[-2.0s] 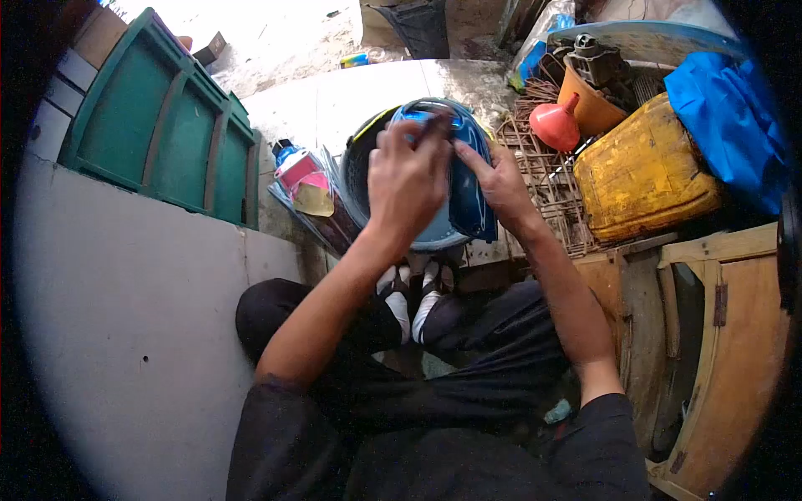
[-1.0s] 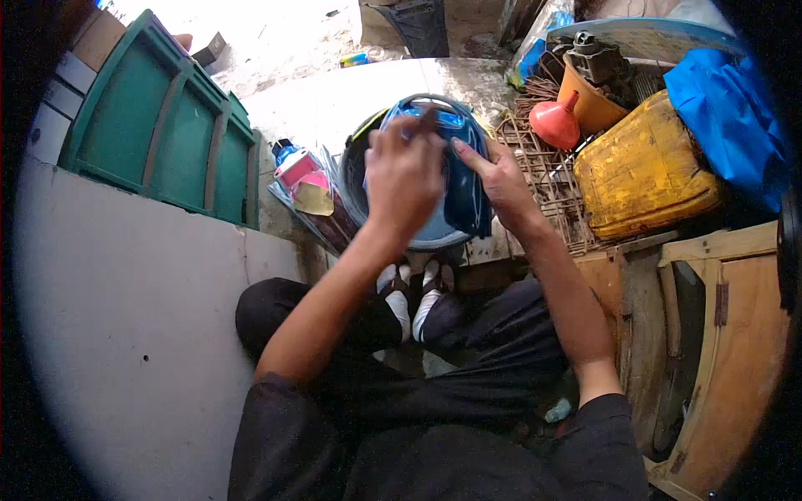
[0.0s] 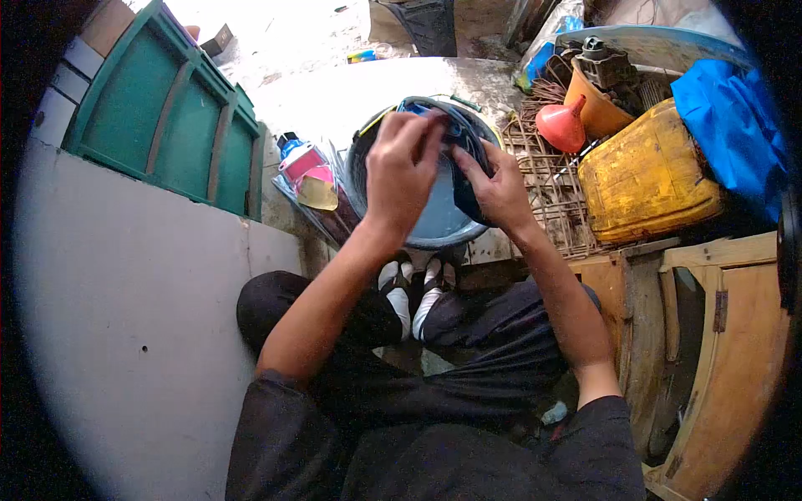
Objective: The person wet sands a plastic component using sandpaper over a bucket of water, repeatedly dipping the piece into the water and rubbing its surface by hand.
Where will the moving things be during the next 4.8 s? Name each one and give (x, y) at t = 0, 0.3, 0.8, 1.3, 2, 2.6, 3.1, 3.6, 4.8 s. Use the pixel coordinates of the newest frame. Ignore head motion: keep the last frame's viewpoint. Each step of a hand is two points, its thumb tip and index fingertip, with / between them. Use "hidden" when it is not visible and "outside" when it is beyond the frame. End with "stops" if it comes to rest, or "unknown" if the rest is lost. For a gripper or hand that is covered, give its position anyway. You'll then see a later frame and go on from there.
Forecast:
blue plastic component: (457, 150) (452, 147) (444, 147) (444, 144) (443, 138) (448, 141) stops
dark sandpaper piece: (436, 124) (412, 129) (407, 132) (402, 127) (404, 128) (421, 134) (426, 129) (425, 125) (416, 118)
left hand: (438, 132)/(437, 120) (432, 129)/(429, 117) (431, 134)/(426, 128) (425, 124)/(419, 119) (426, 122)/(423, 117) (425, 123)/(422, 112) (430, 131)/(430, 118) (436, 128)/(433, 106) (426, 135)/(430, 100)

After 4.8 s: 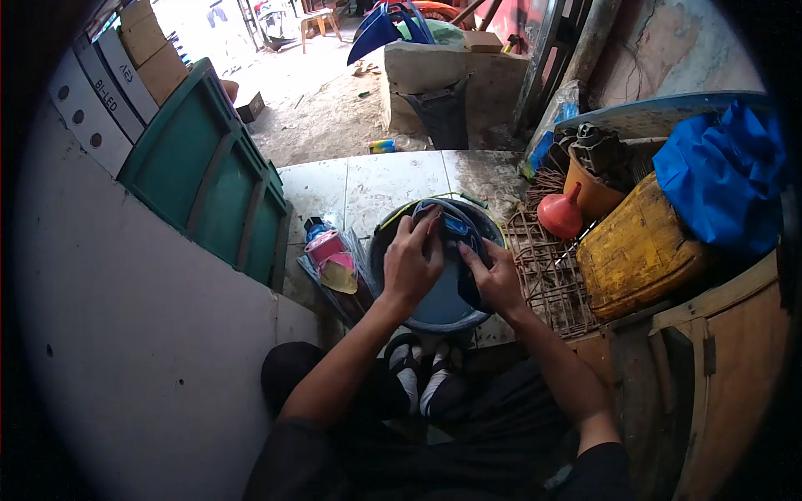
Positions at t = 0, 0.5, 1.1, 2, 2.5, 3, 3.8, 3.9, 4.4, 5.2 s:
blue plastic component: (459, 239) (460, 241) (465, 243) (473, 246) (476, 241) (481, 241) (465, 252) (458, 244) (451, 248) (455, 242)
dark sandpaper piece: (430, 223) (435, 224) (436, 225) (437, 219) (433, 215) (435, 220) (448, 234) (429, 222) (421, 220) (425, 215)
left hand: (437, 238)/(442, 208) (444, 242)/(450, 208) (436, 243)/(447, 211) (446, 235)/(449, 213) (443, 237)/(449, 215) (445, 238)/(448, 218) (457, 247)/(454, 229) (450, 240)/(446, 222) (440, 233)/(436, 217) (443, 238)/(444, 216)
right hand: (466, 248)/(457, 247) (468, 245)/(459, 244) (477, 240)/(466, 240) (488, 240)/(478, 239) (495, 236)/(485, 234) (492, 240)/(481, 236) (466, 249)/(461, 248) (464, 248)/(458, 246) (454, 257)/(446, 242) (462, 253)/(456, 236)

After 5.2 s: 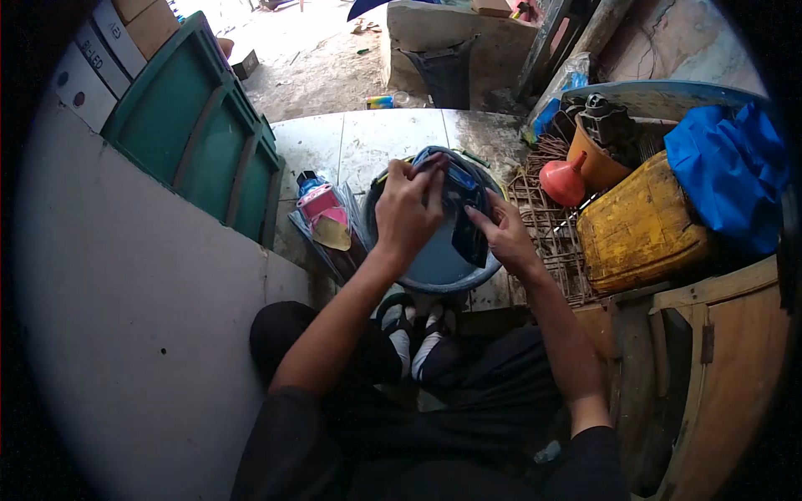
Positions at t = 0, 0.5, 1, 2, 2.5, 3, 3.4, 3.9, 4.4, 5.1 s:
blue plastic component: (460, 197) (467, 185) (445, 201) (458, 203) (470, 205) (455, 204) (467, 205) (460, 199) (489, 188) (461, 187)
dark sandpaper piece: (430, 167) (402, 163) (392, 137) (426, 153) (464, 180) (431, 161) (439, 159) (417, 147) (442, 176) (458, 188)
left hand: (448, 191)/(449, 168) (415, 176)/(408, 156) (404, 155)/(400, 136) (443, 184)/(444, 154) (459, 201)/(460, 169) (442, 186)/(442, 156) (456, 196)/(449, 157) (429, 171)/(424, 141) (438, 194)/(439, 173) (466, 223)/(457, 180)
right hand: (467, 209)/(461, 191) (488, 196)/(480, 177) (482, 202)/(475, 177) (466, 213)/(464, 192) (467, 213)/(465, 194) (468, 210)/(465, 198) (508, 181)/(479, 182) (513, 177)/(488, 177) (510, 184)/(499, 177) (478, 212)/(457, 202)

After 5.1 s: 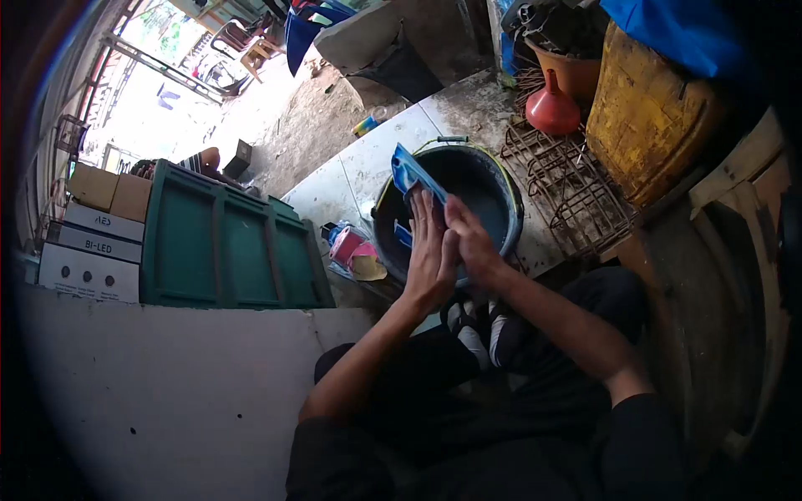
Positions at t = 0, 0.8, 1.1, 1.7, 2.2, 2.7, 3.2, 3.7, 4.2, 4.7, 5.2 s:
blue plastic component: (426, 185) (412, 197) (415, 192) (418, 195) (412, 195) (416, 212) (413, 215) (412, 218) (415, 193) (417, 216) (413, 195)
dark sandpaper piece: (415, 193) (386, 188) (396, 197) (399, 197) (395, 205) (378, 190) (369, 185) (361, 182) (404, 210) (363, 176) (395, 202)
left hand: (438, 220)/(413, 184) (401, 202)/(390, 177) (406, 205)/(392, 183) (418, 211)/(396, 191) (418, 215)/(398, 189) (397, 202)/(404, 196) (401, 202)/(403, 193) (393, 199)/(382, 186) (434, 220)/(417, 192) (407, 200)/(386, 179) (425, 219)/(394, 193)
right hand: (449, 202)/(435, 198) (431, 218)/(413, 210) (434, 216)/(417, 214) (431, 222)/(417, 217) (431, 226)/(420, 214) (428, 228)/(416, 225) (428, 225)/(416, 220) (428, 223)/(414, 218) (437, 210)/(417, 211) stops

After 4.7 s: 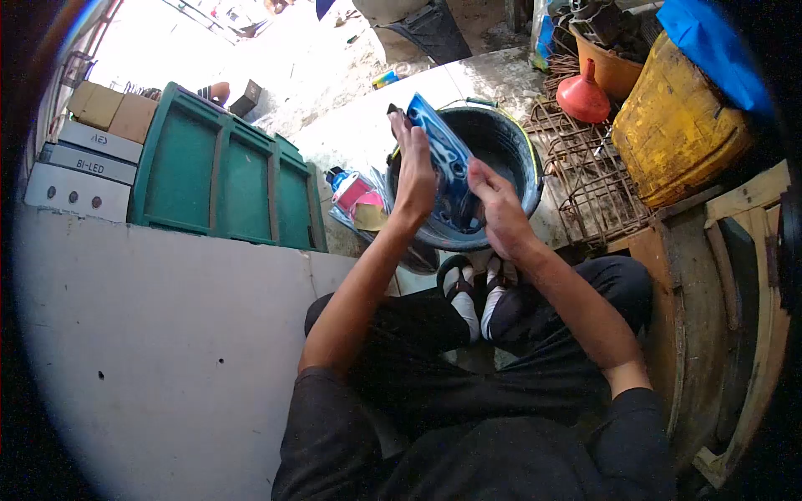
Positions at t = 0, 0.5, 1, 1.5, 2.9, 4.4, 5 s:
blue plastic component: (447, 163) (448, 140) (439, 154) (440, 151) (447, 145) (477, 159) (482, 163)
dark sandpaper piece: (396, 114) (426, 146) (408, 128) (413, 134) (418, 140) (428, 128) (430, 135)
left hand: (439, 145)/(417, 122) (456, 168)/(424, 138) (420, 143)/(430, 134) (412, 142)/(442, 139) (439, 150)/(423, 136) (452, 159)/(450, 124) (460, 160)/(453, 122)
right hand: (475, 160)/(452, 158) (471, 159)/(451, 157) (456, 181)/(449, 162) (456, 181)/(450, 158) (459, 172)/(452, 158) (510, 133)/(487, 133) (511, 125)/(482, 142)

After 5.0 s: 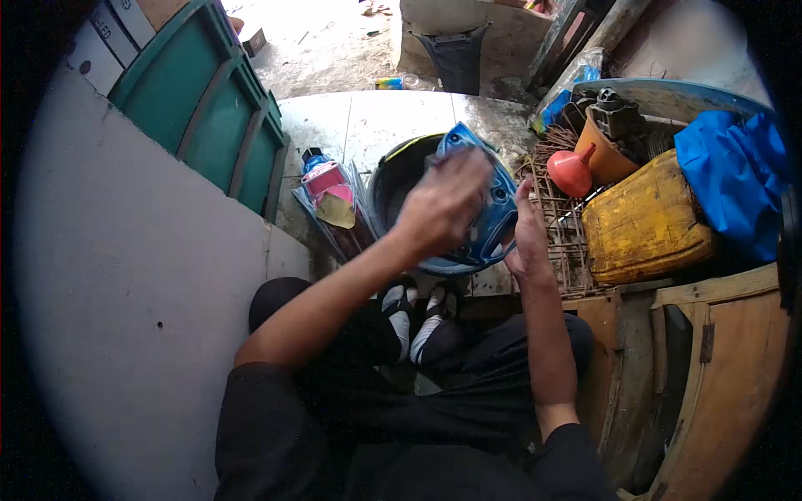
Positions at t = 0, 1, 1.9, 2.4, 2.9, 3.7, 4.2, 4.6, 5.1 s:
blue plastic component: (490, 200) (497, 195) (485, 168) (473, 202) stops
dark sandpaper piece: (459, 158) (477, 159) (488, 190) (442, 131) (443, 127) (449, 148) (437, 149) (444, 137) (443, 153)
left hand: (477, 191)/(485, 155) (479, 195)/(488, 161) (484, 218)/(506, 190) (463, 169)/(462, 131) (456, 159)/(453, 123) (452, 169)/(440, 136) (448, 163)/(433, 130) (454, 166)/(443, 136) (453, 172)/(439, 137)
right hand: (532, 178)/(494, 182) (538, 175)/(499, 178) (541, 177)/(498, 176) (527, 181)/(494, 191) (480, 197)/(472, 195) (472, 206)/(468, 194) (476, 204)/(470, 196) (473, 203)/(470, 195) (474, 206)/(470, 202)

